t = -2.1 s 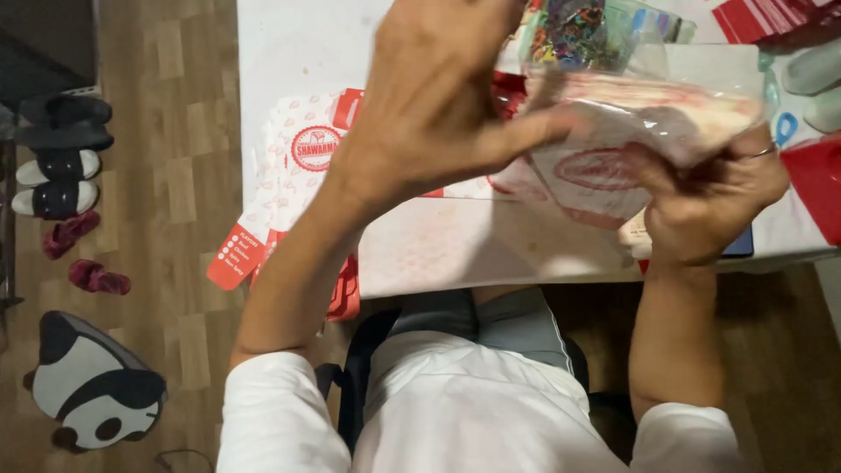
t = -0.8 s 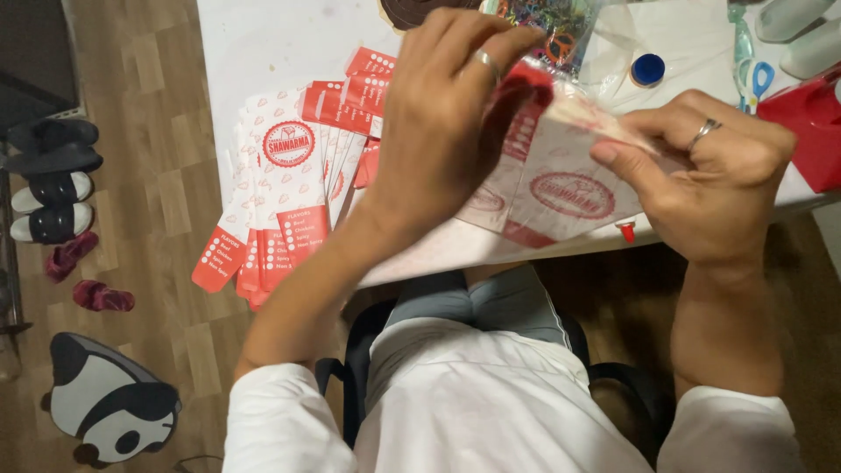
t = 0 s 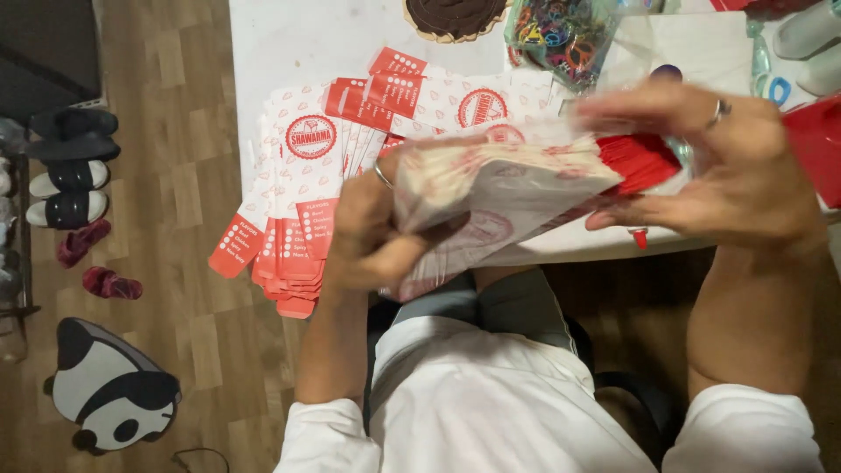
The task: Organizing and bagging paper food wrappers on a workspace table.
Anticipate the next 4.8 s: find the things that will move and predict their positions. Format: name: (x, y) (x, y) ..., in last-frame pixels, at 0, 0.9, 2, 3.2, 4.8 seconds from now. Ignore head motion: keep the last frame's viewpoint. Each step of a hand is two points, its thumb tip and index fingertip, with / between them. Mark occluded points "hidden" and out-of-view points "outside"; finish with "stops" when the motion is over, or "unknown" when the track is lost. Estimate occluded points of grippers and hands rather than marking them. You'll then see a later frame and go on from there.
clear plastic bag of red and white paper wrappers: (519, 197) (544, 182) (537, 168) (528, 144) hidden
left hand: (467, 222)/(445, 150) (545, 173)/(544, 161) (540, 175)/(564, 133) (584, 210)/(572, 137) (491, 362)/(492, 361)
right hand: (592, 227)/(595, 109) (642, 205)/(631, 168) (678, 194)/(645, 189) (645, 153)/(639, 140) unknown

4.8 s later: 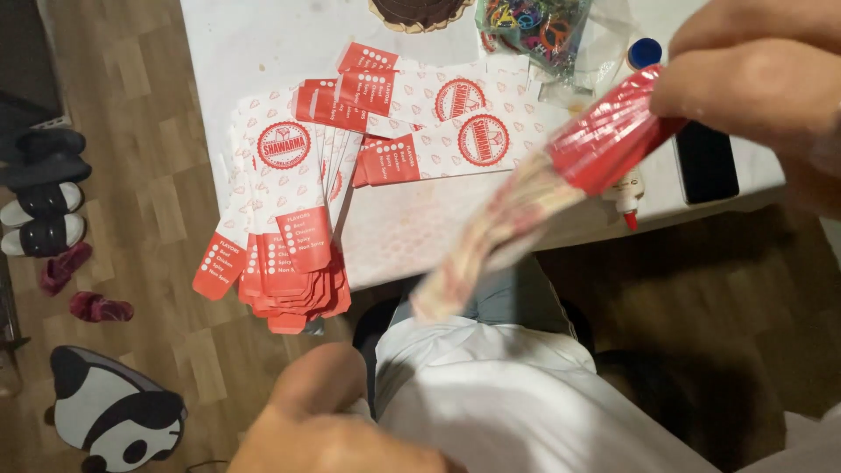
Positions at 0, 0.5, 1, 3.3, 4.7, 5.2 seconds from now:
clear plastic bag of red and white paper wrappers: hidden (549, 116) (543, 146) (574, 144) (575, 154) (580, 147)
left hand: (469, 400)/(473, 392) (667, 222)/(558, 105) (565, 167)/(549, 114) (482, 187)/(469, 166) (489, 197)/(470, 176) (492, 193)/(476, 168)

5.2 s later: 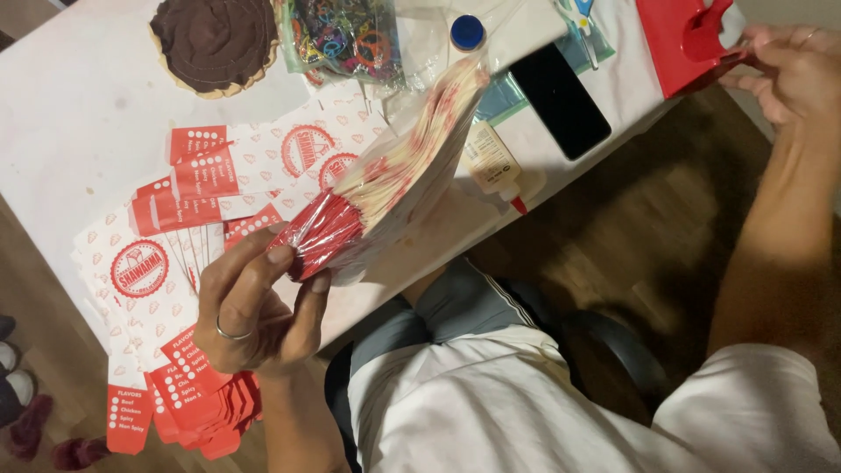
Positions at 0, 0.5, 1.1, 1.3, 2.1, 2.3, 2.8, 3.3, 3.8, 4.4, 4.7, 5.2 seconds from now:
clear plastic bag of red and white paper wrappers: (388, 181) (388, 178) (397, 176) (387, 182) (322, 232) (301, 238) (301, 265) (286, 248) (341, 289) (378, 264) (414, 231) (347, 216)
left hand: (317, 264)/(275, 255) (315, 261)/(270, 255) (332, 262)/(291, 251) (331, 264)/(310, 256) (301, 268)/(270, 253) (292, 280)/(265, 246) (345, 265)/(265, 234) (294, 284)/(273, 266) (319, 335)/(289, 318) (311, 331)/(265, 290) (306, 310)/(274, 268) (309, 262)/(270, 228)
right hand: (756, 41)/(756, 41) (745, 85)/(746, 91) (739, 110)/(746, 104) unknown

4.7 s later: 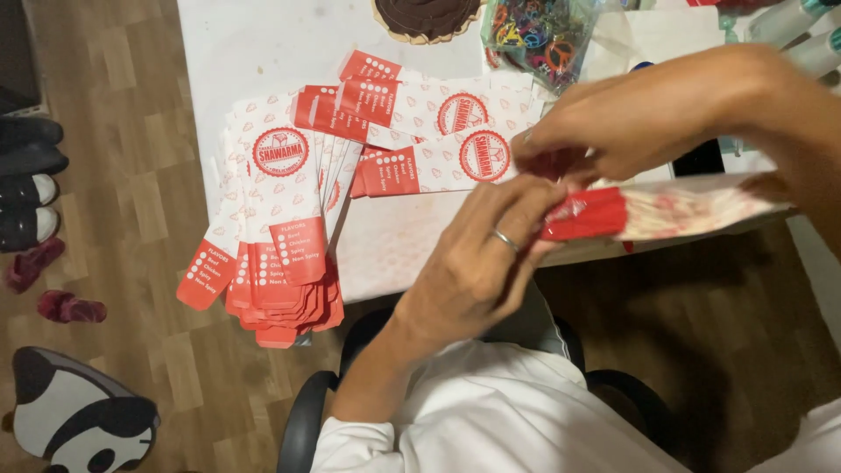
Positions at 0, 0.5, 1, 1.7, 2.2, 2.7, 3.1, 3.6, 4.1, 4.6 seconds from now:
clear plastic bag of red and white paper wrappers: (650, 213) (618, 174) (635, 166) (633, 170) (630, 172) (637, 174) (650, 178) (622, 180) (555, 181) (549, 177)
left hand: (550, 236)/(560, 187) (584, 196)/(583, 153) (548, 189)/(546, 151) (544, 172)/(548, 149) (544, 172)/(546, 148) (548, 176)/(552, 153) (554, 190)/(561, 164) (523, 205)/(544, 149) (518, 215)/(545, 133) (572, 195)/(551, 140)
right hand: (577, 180)/(570, 180) (638, 187)/(626, 141) outside outside outside (838, 225)/outside outside unknown

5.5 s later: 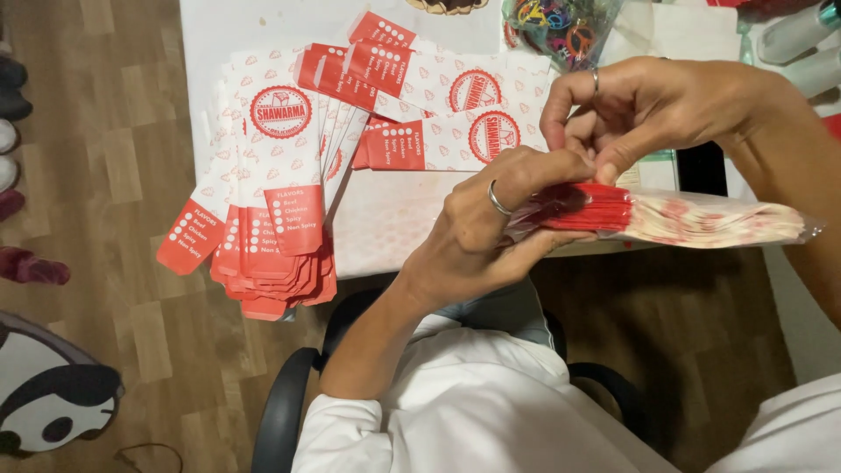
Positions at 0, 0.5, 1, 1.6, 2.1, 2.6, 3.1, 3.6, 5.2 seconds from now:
clear plastic bag of red and white paper wrappers: (657, 217) (664, 146) (668, 149) (695, 149) (714, 140) (691, 147) (691, 145) (688, 143) (681, 154)
left hand: (575, 222)/(577, 167) (633, 180)/(644, 70) (667, 140)/(651, 115) (674, 141)/(662, 127) (675, 132)/(671, 126) (655, 139)/(643, 116) (654, 126)/(652, 112) (653, 122)/(649, 111) (655, 134)/(647, 123)
right hand: (591, 176)/(563, 159) (716, 206)/(682, 105) (712, 153)/(722, 124) (740, 147)/(760, 132) outside outside outside (825, 231)/(835, 235) unknown

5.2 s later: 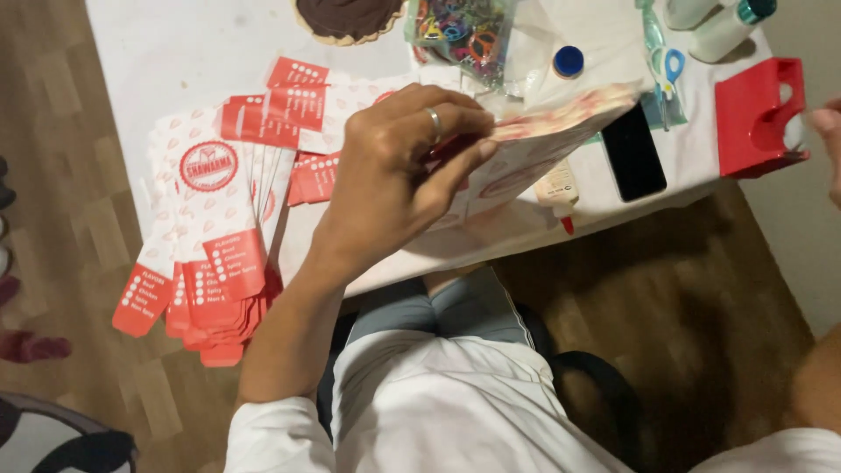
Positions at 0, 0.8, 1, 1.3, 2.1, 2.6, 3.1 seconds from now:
clear plastic bag of red and white paper wrappers: (526, 151) (478, 162) (476, 160) (479, 139) (551, 171) (549, 148) (529, 153)
left hand: (497, 137)/(490, 128) (486, 118)/(474, 110) (478, 114)/(470, 113) (484, 133)/(465, 112) (505, 167)/(503, 155) (510, 149)/(541, 77) (517, 97)/(527, 95)

